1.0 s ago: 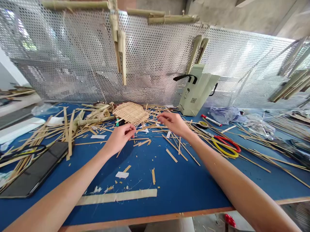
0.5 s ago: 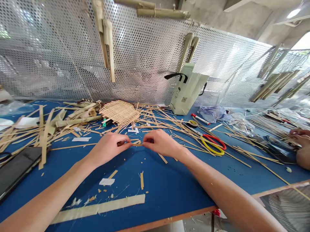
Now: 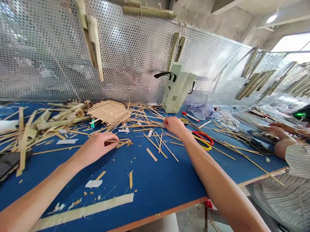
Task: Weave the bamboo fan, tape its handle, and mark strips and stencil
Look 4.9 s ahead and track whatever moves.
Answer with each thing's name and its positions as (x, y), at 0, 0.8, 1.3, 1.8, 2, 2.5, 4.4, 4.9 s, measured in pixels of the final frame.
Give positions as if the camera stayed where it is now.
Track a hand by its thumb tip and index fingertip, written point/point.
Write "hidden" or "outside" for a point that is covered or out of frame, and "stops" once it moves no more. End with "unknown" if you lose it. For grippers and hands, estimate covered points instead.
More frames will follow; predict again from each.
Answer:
woven bamboo mat with loose edges: (109, 112) (109, 112) (109, 112) (109, 112) (109, 112) (109, 112) (109, 112) (121, 110)
left hand: (119, 142)/(118, 144) (118, 140)/(118, 143) (113, 130)/(105, 131) (109, 125)/(105, 120) (109, 123)/(104, 126) (103, 121)/(103, 129) (97, 115)/(93, 112) (103, 106)/(98, 103)
right hand: (166, 126)/(163, 124) (161, 121)/(158, 123) (178, 124)/(175, 124) unknown

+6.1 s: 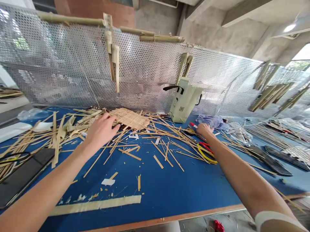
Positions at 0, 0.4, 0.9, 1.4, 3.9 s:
white whiteboard marker: (196, 128) (155, 181) (142, 144) (140, 151) (146, 150)
short bamboo strip with red mark: (131, 155) (131, 155) hidden hidden (134, 167)
left hand: (118, 125)/(116, 122) (140, 183)/(148, 182) (141, 148)/(138, 155) (138, 162)/(136, 156) (118, 168)/(128, 169)
right hand: (192, 125)/(195, 122) (147, 181)/(149, 181) (135, 142)/(142, 147) (137, 149)/(141, 152) (136, 148)/(138, 149)

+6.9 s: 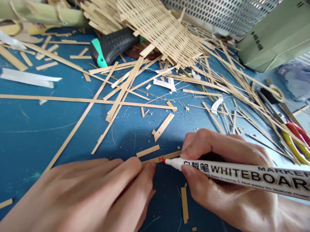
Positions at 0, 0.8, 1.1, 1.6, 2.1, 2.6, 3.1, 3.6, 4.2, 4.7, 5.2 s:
white whiteboard marker: (247, 176) (292, 139) hidden hidden hidden hidden hidden hidden hidden (254, 53) (263, 45)
red marker cap: hidden hidden (119, 158) (124, 151) (148, 168) (153, 170) hidden hidden hidden (229, 78) (228, 69)
right hand: (175, 169)/(195, 175) (224, 124)/(225, 128) (241, 181)/(253, 173) unknown

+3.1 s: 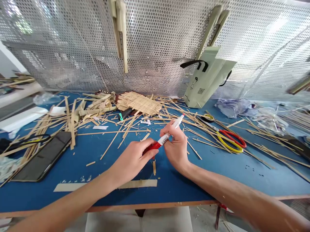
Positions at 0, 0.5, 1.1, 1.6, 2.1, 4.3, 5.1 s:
white whiteboard marker: (170, 131) (177, 132) (180, 126) (182, 105) (181, 103) (165, 137) (169, 140)
red marker cap: (153, 147) (160, 148) (160, 142) (178, 115) (175, 112) (165, 158) (188, 138)
long flat bamboo strip: hidden hidden hidden hidden hidden (145, 146) (152, 151)
left hand: (159, 150)/(154, 156) (167, 149)/(161, 160) (167, 143)/(163, 149) (136, 140)/(146, 139) (119, 105)/(120, 107) (137, 148)/(132, 155) (138, 158)/(147, 156)
right hand: (167, 142)/(161, 139) (171, 142)/(164, 139) (172, 132)/(168, 132) (177, 111)/(178, 106) (182, 105)/(178, 105) (157, 139)/(160, 136) (154, 139)/(151, 140)

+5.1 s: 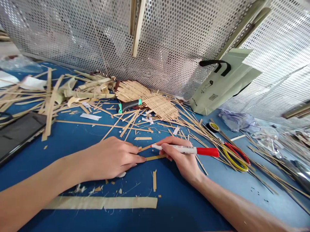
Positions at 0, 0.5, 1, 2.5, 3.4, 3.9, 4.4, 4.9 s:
white whiteboard marker: (180, 150) (176, 151) (176, 151) (180, 150) (182, 148) (185, 145) (184, 144) (214, 139)
red marker cap: (208, 152) (200, 145) (199, 144) (204, 143) (206, 140) (207, 141) (206, 140) (229, 150)
bamboo fan with brown rim and striped handle: (132, 92) (132, 92) (132, 92) (132, 92) (132, 92) (132, 92) (137, 86) (144, 30)
left hand: (134, 164)/(146, 162) (132, 164)/(145, 165) (134, 161)/(145, 165) (135, 162)/(145, 163) (135, 161)/(144, 163) (130, 104)/(123, 115) (130, 72)/(124, 69) (134, 61)/(140, 61)
right hand: (161, 144)/(156, 145) (156, 150)/(162, 158) (157, 149)/(163, 158) (160, 148)/(167, 158) (163, 145)/(170, 155) (166, 139)/(170, 149) (167, 139)/(171, 149) (202, 118)/(188, 125)

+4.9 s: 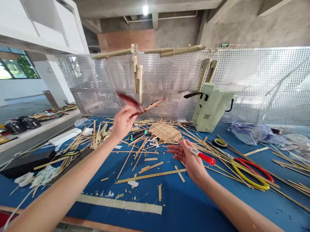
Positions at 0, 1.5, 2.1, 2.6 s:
white whiteboard marker: (195, 152) (187, 161) (184, 176) (196, 164)
red marker cap: (207, 159) (190, 176) (192, 194) (207, 186)
bamboo fan with brown rim and striped handle: (137, 106) hidden (129, 156) (129, 156)
right hand: (180, 138)/(178, 144) (182, 157)/(181, 155) (174, 166)/(175, 170) (185, 161)/(187, 162)

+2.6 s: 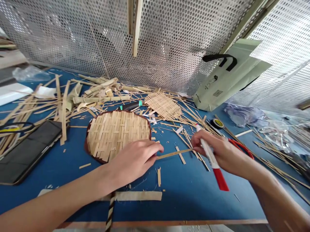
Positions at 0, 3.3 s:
white whiteboard marker: (208, 153) (188, 147)
red marker cap: (220, 179) (212, 138)
right hand: (195, 147)/(196, 148) (170, 140)/(164, 149)

